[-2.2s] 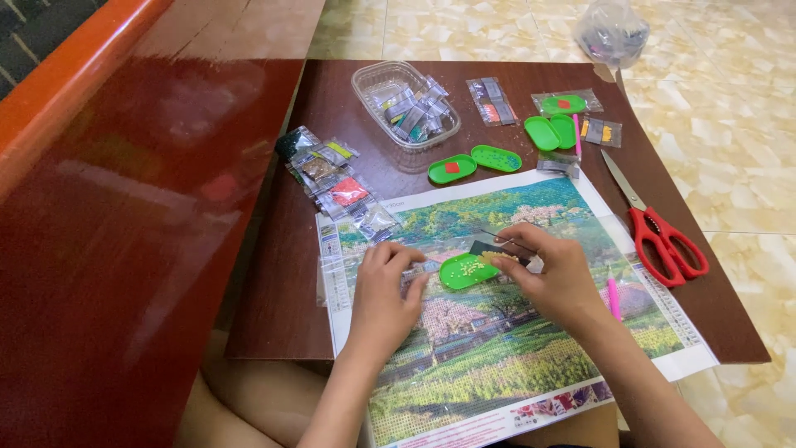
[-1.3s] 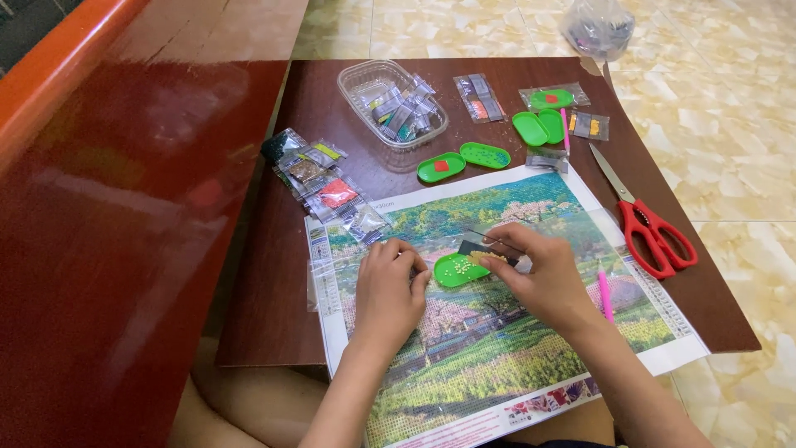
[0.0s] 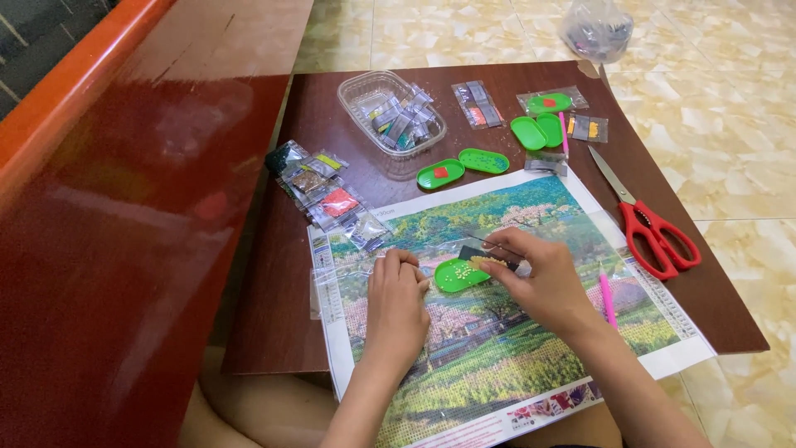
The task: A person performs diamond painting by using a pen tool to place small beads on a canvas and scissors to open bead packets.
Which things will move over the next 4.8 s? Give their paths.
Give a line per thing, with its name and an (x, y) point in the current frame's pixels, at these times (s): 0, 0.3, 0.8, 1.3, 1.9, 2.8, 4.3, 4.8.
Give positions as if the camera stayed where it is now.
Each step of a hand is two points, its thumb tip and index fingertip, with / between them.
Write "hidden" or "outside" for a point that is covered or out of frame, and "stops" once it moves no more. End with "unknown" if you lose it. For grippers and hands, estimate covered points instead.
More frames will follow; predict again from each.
left hand: (422, 283)/(423, 293) (424, 280)/(423, 290) (449, 266)/(447, 272) (464, 258)/(463, 246) (457, 252)/(454, 253) (460, 256)/(455, 256) (461, 253)/(457, 252) (442, 249)/(443, 243)
right hand: (485, 265)/(483, 246) (485, 266)/(483, 246) (490, 266)/(489, 244) (491, 263)/(485, 241) (480, 257)/(469, 231) (473, 260)/(469, 221) (478, 258)/(478, 223) (489, 256)/(514, 224)

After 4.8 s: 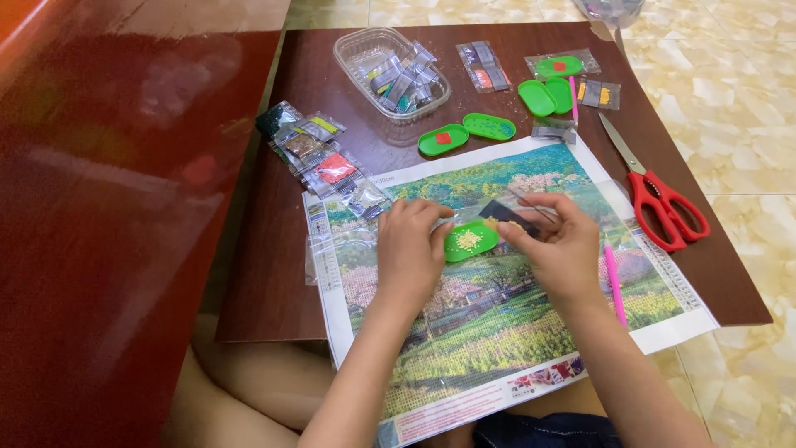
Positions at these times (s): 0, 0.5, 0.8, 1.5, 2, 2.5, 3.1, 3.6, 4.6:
small clear packet of yellow beads: (506, 218) (515, 204) (483, 202) (384, 147) (414, 79) (399, 85) stops
pink diamond painting pen: (614, 284) (614, 284) (614, 284) (614, 284) hidden hidden hidden (621, 282) (567, 216)
left hand: (451, 225)/(452, 218) (456, 221)/(460, 219) (478, 216)/(473, 208) (408, 171)/(410, 163) (402, 190)/(398, 176) (393, 192)/(392, 183) (444, 252)/(410, 208) (460, 278)/(428, 221) (432, 214)/(407, 183)
right hand: (499, 232)/(526, 199) (523, 206)/(516, 203) (490, 221)/(484, 217) (411, 162)/(408, 165) (448, 86)/(447, 89) (499, 90)/(501, 85) (574, 219)/(579, 229) (604, 266)/(618, 279) (574, 192)/(570, 183)

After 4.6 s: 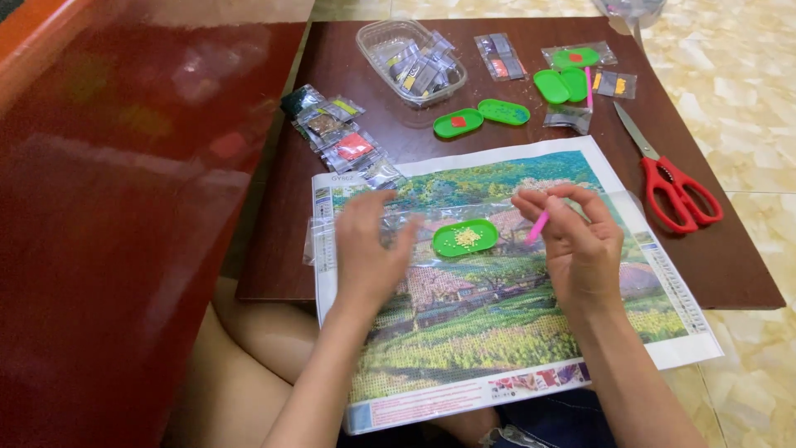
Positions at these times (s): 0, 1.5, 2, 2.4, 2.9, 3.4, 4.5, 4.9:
green tray with pale yellow beads: (465, 238) (418, 242) (413, 242) stops
pink diamond painting pen: (539, 225) (475, 212) (449, 208) (447, 210) (422, 168) (414, 169) stops
left hand: (420, 219)/(395, 189) (429, 265)/(409, 235) stops
right hand: (560, 196)/(557, 186) (465, 217)/(462, 225) (449, 212)/(449, 226) (447, 213)/(447, 227) (425, 171)/(427, 181) (418, 171)/(421, 182) stops

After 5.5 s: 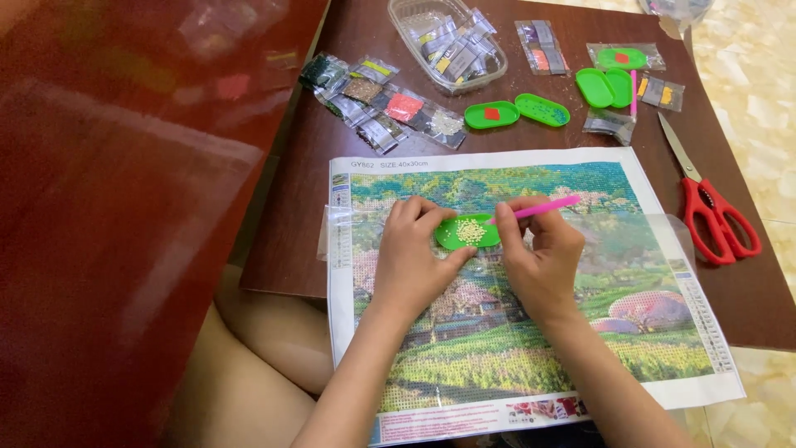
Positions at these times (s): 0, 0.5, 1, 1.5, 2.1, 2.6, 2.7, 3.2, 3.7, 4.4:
green tray with pale yellow beads: (468, 231) (468, 232) (399, 231) (368, 225) (364, 226) stops
pink diamond painting pen: (539, 209) (546, 211) (544, 209) (419, 193) (410, 193) (386, 163) (375, 163) (371, 162) (372, 163) (399, 201)
left hand: (470, 252)/(453, 219) (469, 253)/(452, 219) (404, 257)/(383, 221) (372, 248)/(354, 215) stops
right hand: (499, 205)/(496, 211) (515, 202)/(507, 206) (510, 201)/(503, 208) (387, 193)/(384, 204) (383, 192)/(383, 206) (356, 165)/(357, 172) (348, 166)/(352, 170) (345, 165)/(350, 171) (344, 168)/(351, 173) (370, 198)/(374, 209)

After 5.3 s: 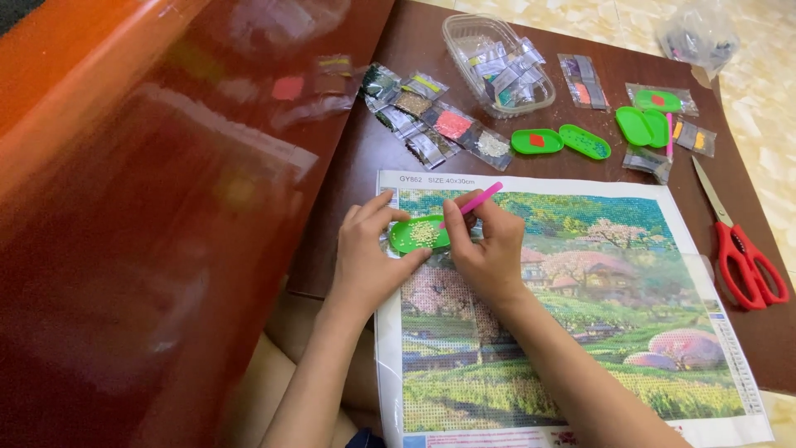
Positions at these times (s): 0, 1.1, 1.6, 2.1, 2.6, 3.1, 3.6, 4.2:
pink diamond painting pen: (474, 203) (446, 170) (443, 170) (443, 172) (464, 176) (486, 211) stops
right hand: (447, 199)/(444, 216) (420, 166)/(420, 180) (417, 168)/(419, 181) (418, 170)/(418, 181) (438, 169)/(431, 177) (456, 203)/(450, 208) (464, 201)/(455, 215) (460, 201)/(454, 214)

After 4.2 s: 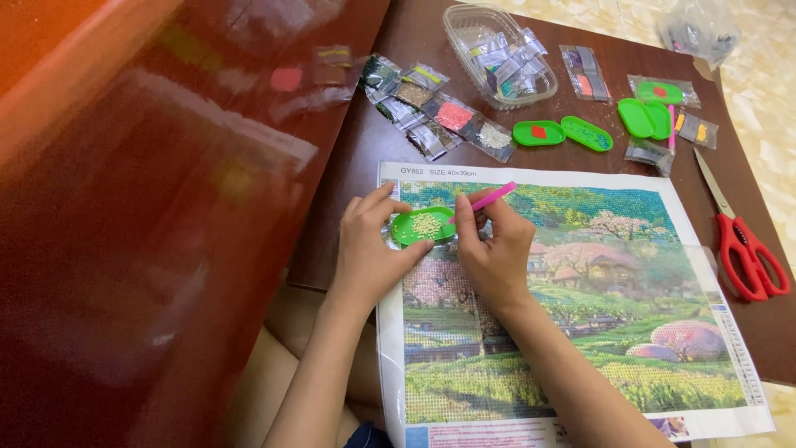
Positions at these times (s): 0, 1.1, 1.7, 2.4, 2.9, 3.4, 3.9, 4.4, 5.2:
pink diamond painting pen: (485, 202) (496, 205) (496, 206) (455, 156) (449, 157) (447, 156) (446, 158) (466, 176) (476, 206)
right hand: (460, 195)/(454, 208) (471, 196)/(461, 207) (469, 197)/(460, 208) (435, 150)/(431, 162) (426, 154)/(424, 167) (423, 154)/(422, 167) (421, 155)/(421, 169) (442, 171)/(437, 186) (453, 201)/(447, 215)

